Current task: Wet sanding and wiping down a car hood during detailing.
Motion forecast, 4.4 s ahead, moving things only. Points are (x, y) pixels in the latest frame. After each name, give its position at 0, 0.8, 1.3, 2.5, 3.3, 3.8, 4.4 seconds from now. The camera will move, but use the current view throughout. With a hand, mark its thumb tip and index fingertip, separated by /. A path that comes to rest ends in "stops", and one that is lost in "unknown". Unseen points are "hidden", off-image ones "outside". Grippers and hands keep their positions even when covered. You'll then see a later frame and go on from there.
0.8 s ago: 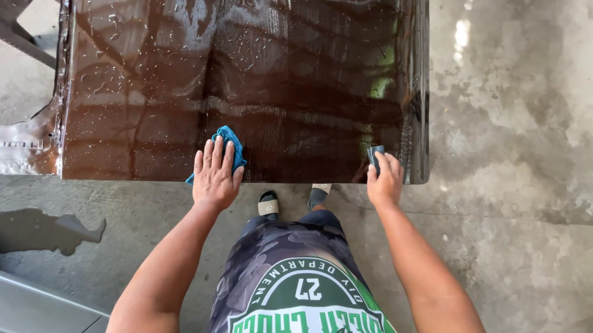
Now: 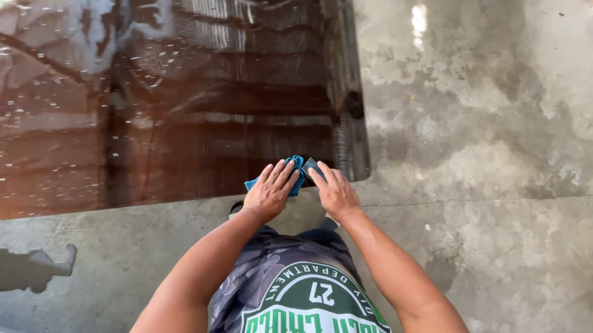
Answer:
blue cloth: (289, 174) (434, 155) (485, 100) outside outside outside outside
dark sanding block: (313, 169) (473, 140) (519, 76) outside outside outside outside
left hand: (285, 192)/(297, 170) (439, 139)/(441, 141) (482, 83)/(493, 90) outside outside outside outside
right hand: (323, 186)/(312, 169) (476, 161)/(480, 137) (523, 93)/(522, 70) outside outside outside outside

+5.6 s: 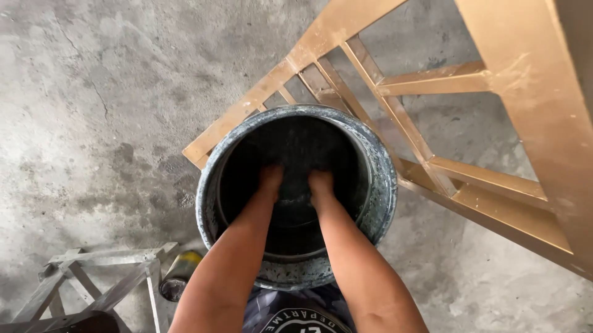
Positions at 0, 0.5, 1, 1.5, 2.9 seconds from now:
blue cloth: hidden (291, 159) (302, 170) (299, 157) (286, 143)
dark sanding block: hidden (307, 160) hidden hidden (310, 176)
left hand: (279, 167)/(279, 169) (283, 158)/(281, 163) (293, 168)/(295, 157) (285, 158)/(278, 149) (282, 159)/(282, 143)
right hand: (309, 173)/(309, 169) (305, 160)/(308, 154) (313, 170)/(309, 171) (322, 171)/(329, 160) (308, 170)/(315, 163)

